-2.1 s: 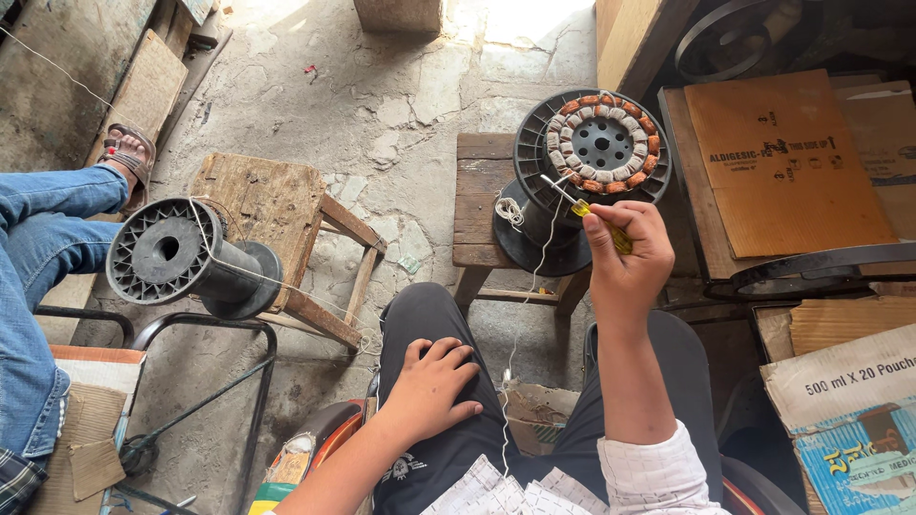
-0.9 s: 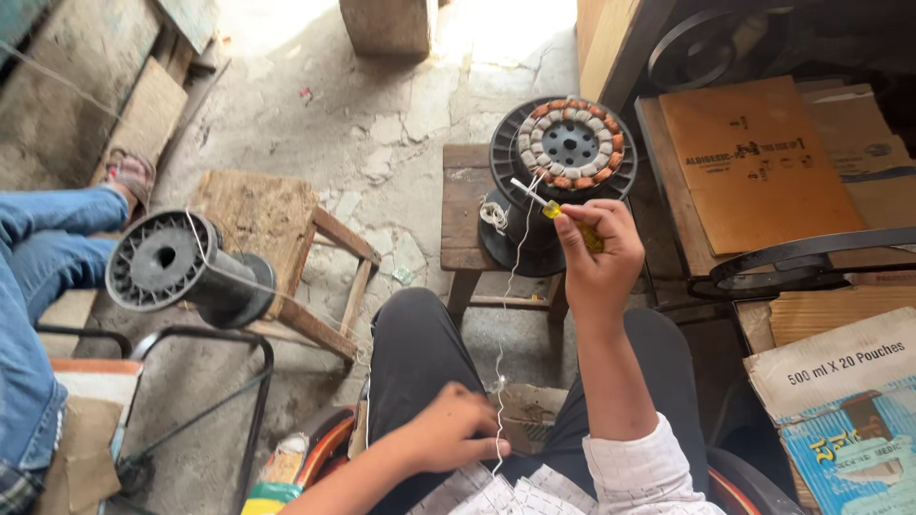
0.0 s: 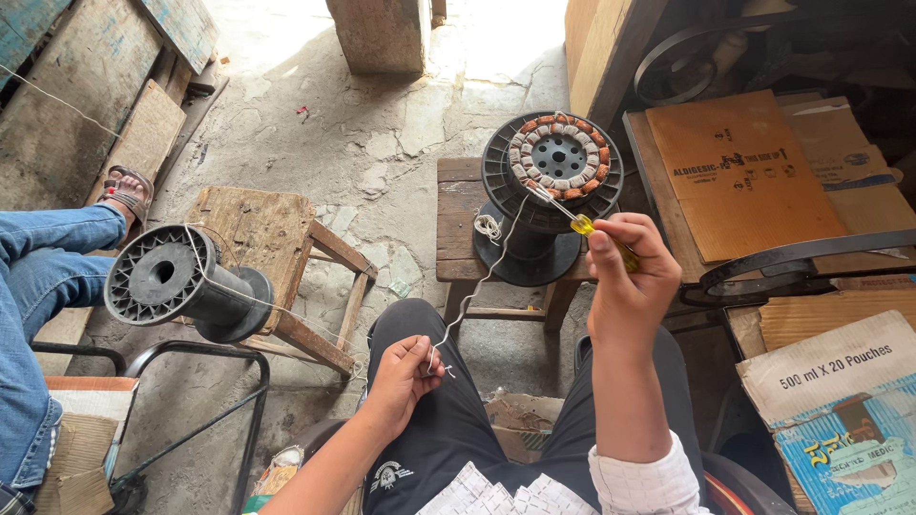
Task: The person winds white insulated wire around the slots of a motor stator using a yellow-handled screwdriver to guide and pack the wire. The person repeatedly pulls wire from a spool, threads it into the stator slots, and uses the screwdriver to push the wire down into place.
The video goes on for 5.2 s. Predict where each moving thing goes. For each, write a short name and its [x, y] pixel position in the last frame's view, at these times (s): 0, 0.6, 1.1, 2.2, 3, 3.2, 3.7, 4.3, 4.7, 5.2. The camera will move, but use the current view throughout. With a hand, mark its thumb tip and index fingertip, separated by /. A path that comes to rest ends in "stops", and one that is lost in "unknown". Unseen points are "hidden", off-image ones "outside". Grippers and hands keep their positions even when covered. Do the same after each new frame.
yellow-handled screwdriver: [588, 229] [612, 250] [637, 272] [718, 383] [687, 327] [683, 320] [891, 413] [636, 282] [564, 245] [564, 245]
length of white insulated wire: [487, 275] [483, 272] [479, 269] [583, 329] [709, 281] [617, 243] [578, 248] [579, 236] [575, 249] [580, 252]
left hand: [425, 336]/[426, 362] [431, 341]/[433, 349] [435, 347]/[442, 355] [429, 350]/[440, 360] [434, 358]/[443, 367] [445, 366]/[448, 370] [460, 384]/[460, 372] [460, 389]/[460, 374] [455, 374]/[452, 361] [470, 358]/[468, 350]
right hand: [592, 233]/[595, 228] [612, 257]/[621, 249] [637, 281]/[643, 275] [726, 432]/[724, 415] [896, 294]/[915, 294] [687, 290]/[695, 282] [874, 355]/[896, 368] [566, 231]/[571, 228] [582, 227]/[598, 219] [575, 230]/[594, 223]

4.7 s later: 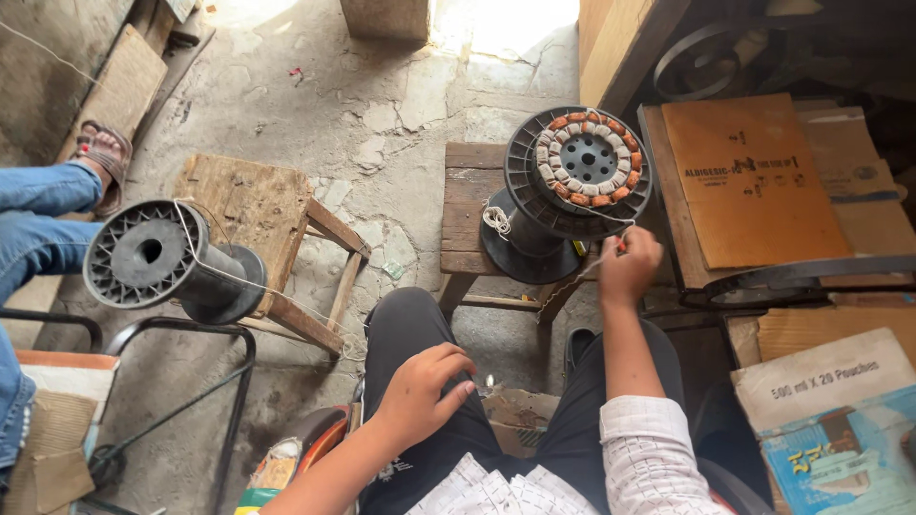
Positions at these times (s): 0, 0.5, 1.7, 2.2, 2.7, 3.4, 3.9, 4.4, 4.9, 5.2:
length of white insulated wire: [598, 259] [602, 261] [614, 241] [595, 256] [585, 270] [585, 270] [585, 270] [585, 270] [571, 283] [572, 281]
left hand: [471, 387]/[468, 373] [484, 368]/[481, 359] [498, 217]/[496, 193] [549, 201]/[559, 168] [545, 192]/[553, 154] [599, 195]/[591, 175] [607, 207]/[606, 199] [558, 317]/[549, 300] stops
right hand: [602, 234]/[620, 226] [595, 236]/[614, 229] [654, 223]/[673, 208] [605, 233]/[602, 227] [575, 203]/[648, 148] [607, 203]/[663, 139] [615, 216]/[674, 157] [603, 218]/[607, 194] [595, 222]/[601, 219] [583, 211]/[586, 200]

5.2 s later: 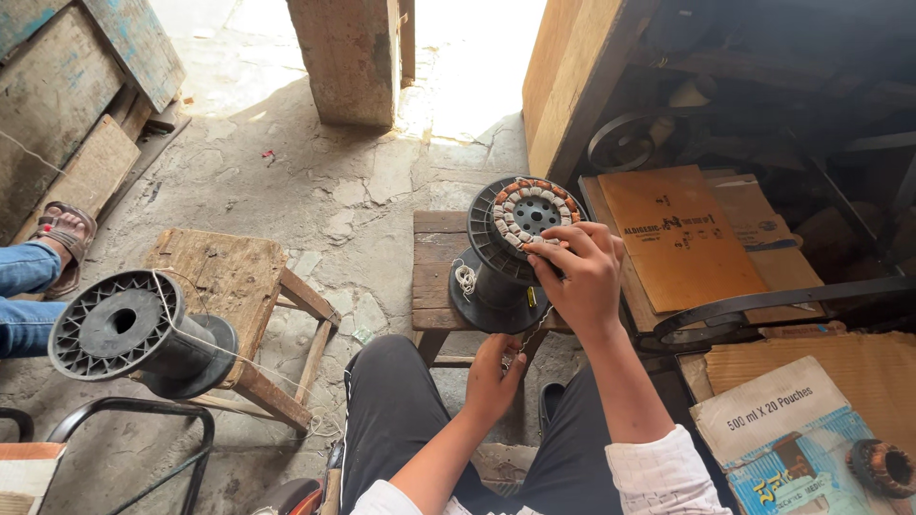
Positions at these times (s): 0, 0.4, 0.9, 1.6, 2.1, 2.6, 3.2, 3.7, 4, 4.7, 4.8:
length of white insulated wire: [535, 329] [546, 313] [562, 297] [551, 309] [549, 309] [557, 308] [552, 315] [545, 314] [538, 321] [538, 271] [532, 271]
left hand: [524, 353]/[518, 341] [518, 350]/[513, 340] [519, 351]/[515, 347] [516, 343]/[522, 356] [521, 355]/[519, 355] [517, 346]/[516, 348] [516, 363]/[519, 354] [521, 369]/[521, 362] [521, 370]/[521, 362] [519, 342]/[522, 338] [517, 324]/[520, 318]
right hand: [534, 256]/[535, 247] [519, 247]/[527, 236] [530, 241]/[528, 232] [543, 277]/[548, 278] [525, 251]/[530, 239] [521, 240]/[527, 238] [520, 252]/[529, 241] [535, 280]/[545, 275] [535, 274]/[550, 279] [543, 295]/[545, 299] [540, 295]/[545, 302]

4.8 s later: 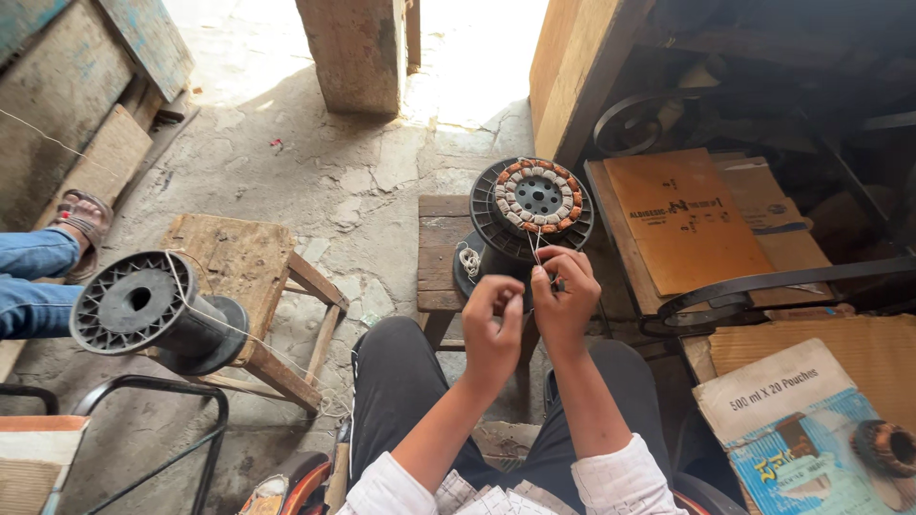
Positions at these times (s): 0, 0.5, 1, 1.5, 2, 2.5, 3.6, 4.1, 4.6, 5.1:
length of white insulated wire: [535, 252] [531, 246] [541, 245] [529, 268] [525, 274] [527, 295] [519, 265] [530, 289] [517, 299] [517, 299]
left hand: [517, 297]/[519, 291] [543, 260]/[528, 237] [548, 247]/[546, 245] [547, 322]/[548, 312] [523, 323]/[535, 326] [534, 418]/[526, 411] [524, 233]/[523, 227] [541, 221]/[540, 216] [544, 235]/[542, 185] [551, 235]/[535, 211]
right hand: [539, 269]/[544, 275] [558, 268]/[562, 273] [571, 270]/[575, 274] [550, 275]/[545, 279] [490, 401]/[504, 396] [552, 310]/[534, 316] [533, 337]/[537, 333] [547, 325]/[549, 323] [566, 313]/[569, 310] [557, 316]/[562, 314]

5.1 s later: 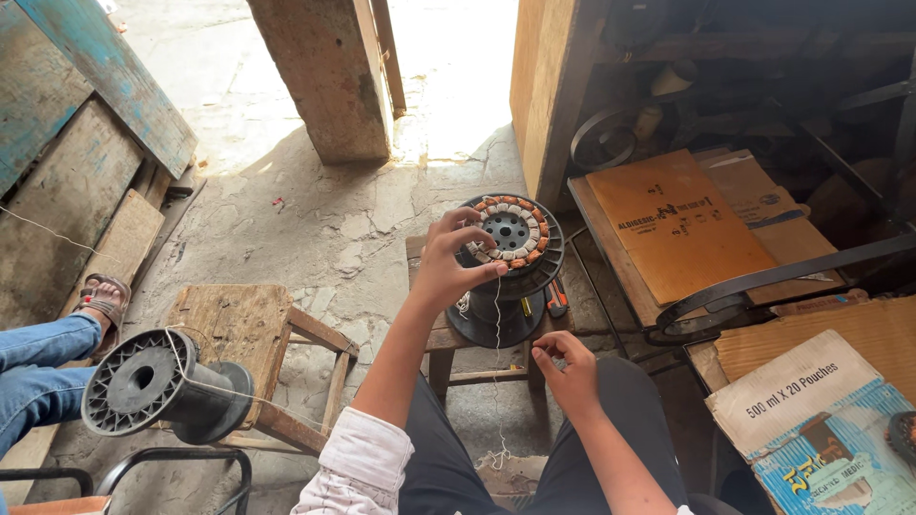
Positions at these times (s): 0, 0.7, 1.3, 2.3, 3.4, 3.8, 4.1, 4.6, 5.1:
length of white insulated wire: [498, 332] [498, 332] [498, 332] [498, 332] [486, 316] [486, 320] [489, 323] [512, 336] [512, 336]
left hand: [506, 274]/[490, 252] [476, 248]/[485, 243] [472, 241]/[480, 236] [466, 245]/[473, 235] [469, 239]/[475, 231] [468, 238]/[474, 228] [469, 237]/[475, 227] [476, 235]/[481, 228] [506, 262]/[493, 240]
right hand: [534, 348]/[538, 346] [508, 311]/[514, 282] [490, 292]/[484, 254] [490, 251]/[522, 221] [485, 258]/[491, 250] [486, 258]/[496, 251] [489, 261]/[499, 253] [499, 262]/[557, 225] [513, 254]/[560, 217]

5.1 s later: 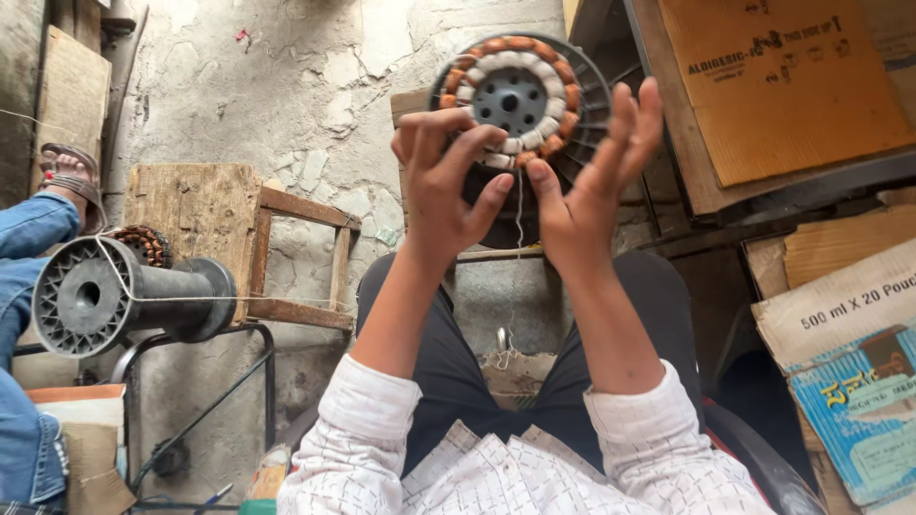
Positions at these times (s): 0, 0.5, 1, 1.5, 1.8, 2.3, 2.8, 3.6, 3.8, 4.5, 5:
yellow-handled screwdriver: hidden hidden hidden hidden hidden [519, 222] [519, 222] [629, 173] [677, 183] [592, 196] [606, 178]
left hand: [514, 178]/[495, 135] [508, 151]/[454, 82] [491, 143]/[444, 87] [468, 292]/[460, 281] [455, 277]/[462, 270] [473, 286]/[473, 291] [481, 311]/[476, 306] [577, 181]/[509, 87] [564, 186]/[507, 98] [565, 183]/[500, 101] [569, 181]/[505, 99]
right hand: [527, 159]/[615, 96] [516, 177]/[630, 86] [516, 178]/[589, 109] [524, 190]/[548, 150] [519, 194]/[507, 184] [501, 198]/[493, 207] [545, 235]/[562, 222] [647, 181]/[652, 171] [722, 217]/[728, 196] [631, 197]/[648, 194] [646, 167]/[651, 170]

